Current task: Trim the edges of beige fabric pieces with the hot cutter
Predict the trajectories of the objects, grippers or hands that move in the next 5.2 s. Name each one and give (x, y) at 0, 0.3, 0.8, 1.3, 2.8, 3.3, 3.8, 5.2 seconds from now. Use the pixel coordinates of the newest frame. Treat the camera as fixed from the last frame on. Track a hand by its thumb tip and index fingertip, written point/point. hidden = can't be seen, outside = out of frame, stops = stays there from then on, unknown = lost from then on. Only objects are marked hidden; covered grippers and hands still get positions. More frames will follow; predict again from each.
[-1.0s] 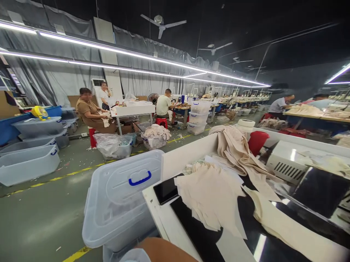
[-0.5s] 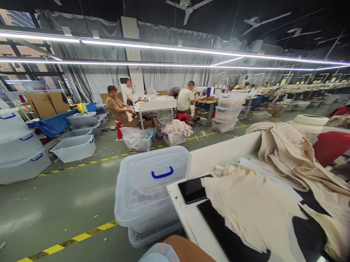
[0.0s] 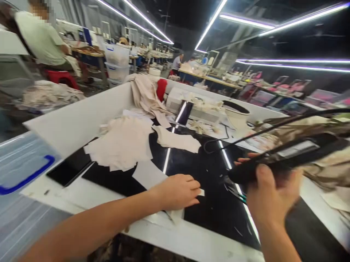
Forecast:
black hot cutter: hidden (288, 161) (279, 171) (282, 173) (283, 176) (309, 170) (302, 172) (317, 190)
curved beige fabric piece: (161, 186) (163, 186) (165, 183) (165, 183) (170, 182) (165, 178) (168, 184) (175, 186)
left hand: (200, 204)/(195, 195) (198, 204)/(200, 195) (198, 203)/(202, 195) (199, 204)/(202, 195) (193, 188)/(199, 192) (177, 185)/(191, 193) (182, 187)/(195, 196) (194, 199)/(205, 203)

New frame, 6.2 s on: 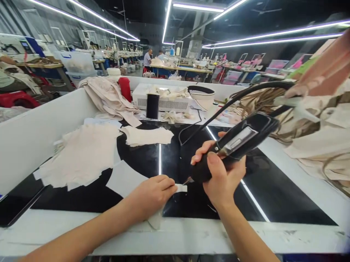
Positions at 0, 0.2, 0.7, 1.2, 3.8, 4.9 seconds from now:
black hot cutter: (234, 146) (226, 146) (229, 147) (224, 147) (239, 157) (229, 156)
left hand: (171, 191)/(177, 190) (171, 190)/(178, 190) (172, 190)/(177, 189) (172, 190)/(177, 189) (169, 188)/(172, 192) (158, 191)/(170, 195)
right hand: (205, 151)/(220, 138) (198, 151)/(213, 138) (201, 151)/(215, 138) (198, 152)/(212, 138) (209, 155)/(219, 143) (202, 158)/(214, 151)

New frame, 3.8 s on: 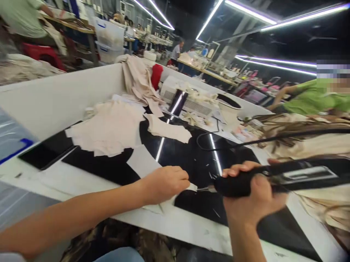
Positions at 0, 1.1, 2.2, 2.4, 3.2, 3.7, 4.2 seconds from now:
black hot cutter: (284, 178) (270, 174) (290, 184) (292, 186) (269, 168) (265, 163) (257, 160)
left hand: (182, 182)/(183, 187) (170, 181)/(179, 189) (168, 184)/(176, 192) (173, 188)/(179, 191) (185, 215)/(187, 192) (181, 213)/(188, 193) (176, 213)/(185, 188)
right hand: (248, 166)/(258, 158) (237, 167)/(253, 165) (249, 176)/(268, 169) (250, 177)/(271, 171) (235, 165)/(250, 155) (234, 159)/(248, 151) (223, 157)/(242, 150)

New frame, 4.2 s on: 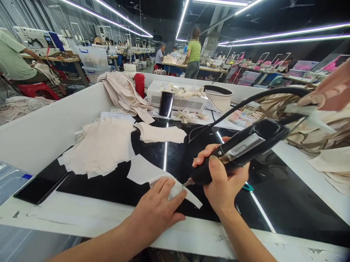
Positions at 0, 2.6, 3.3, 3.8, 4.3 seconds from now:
black hot cutter: (240, 150) (256, 160) (241, 186) (264, 184) (266, 183)
curved beige fabric piece: (157, 177) (166, 198) (168, 183) (169, 189) (168, 188)
left hand: (183, 220)/(185, 191) (153, 191)/(162, 191) (186, 212)/(182, 215) (174, 206)/(180, 205) (174, 209)/(183, 206)
right hand: (206, 153)/(224, 142) (220, 165)/(236, 150) (224, 183)/(237, 164) (227, 185)/(240, 163) (228, 188)/(241, 165)

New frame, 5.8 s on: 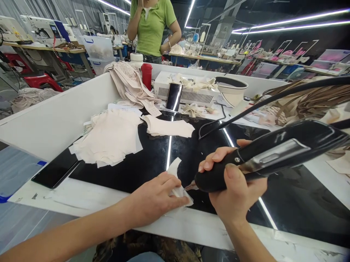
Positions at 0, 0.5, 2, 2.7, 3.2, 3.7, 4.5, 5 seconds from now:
black hot cutter: (268, 155) (266, 155) (264, 163) (253, 149) (245, 146) (258, 153) (253, 148) (235, 141)
curved beige fabric piece: (178, 191) (178, 191) (175, 197) (176, 197) (176, 197) (164, 209) stops
left hand: (176, 197)/(190, 200) (176, 197)/(190, 199) (175, 203)/(181, 193) (174, 202)/(180, 193) (177, 209)/(183, 194) (174, 189)/(179, 187) (169, 193)/(176, 190) (169, 192)/(176, 190)
right hand: (222, 159)/(240, 144) (222, 160)/(239, 144) (224, 166)/(240, 148) (213, 153)/(231, 139) (208, 152)/(227, 139) (214, 159)/(231, 143) (213, 154)/(231, 139) (203, 147)/(221, 135)

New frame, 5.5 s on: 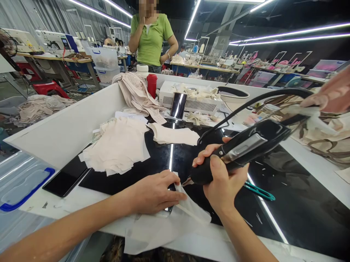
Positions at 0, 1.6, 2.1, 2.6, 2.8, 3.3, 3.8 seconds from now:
black hot cutter: (240, 151) (280, 148) stops
curved beige fabric piece: (174, 218) (167, 221) outside outside outside outside outside
teal thread snips: (257, 191) (275, 188) (229, 250) outside outside outside outside
left hand: (178, 202)/(186, 198) (177, 198)/(171, 195) outside/(174, 246) outside outside unknown
right hand: (208, 153)/(224, 142) (268, 191)/(267, 194) outside/(195, 242) outside outside outside outside

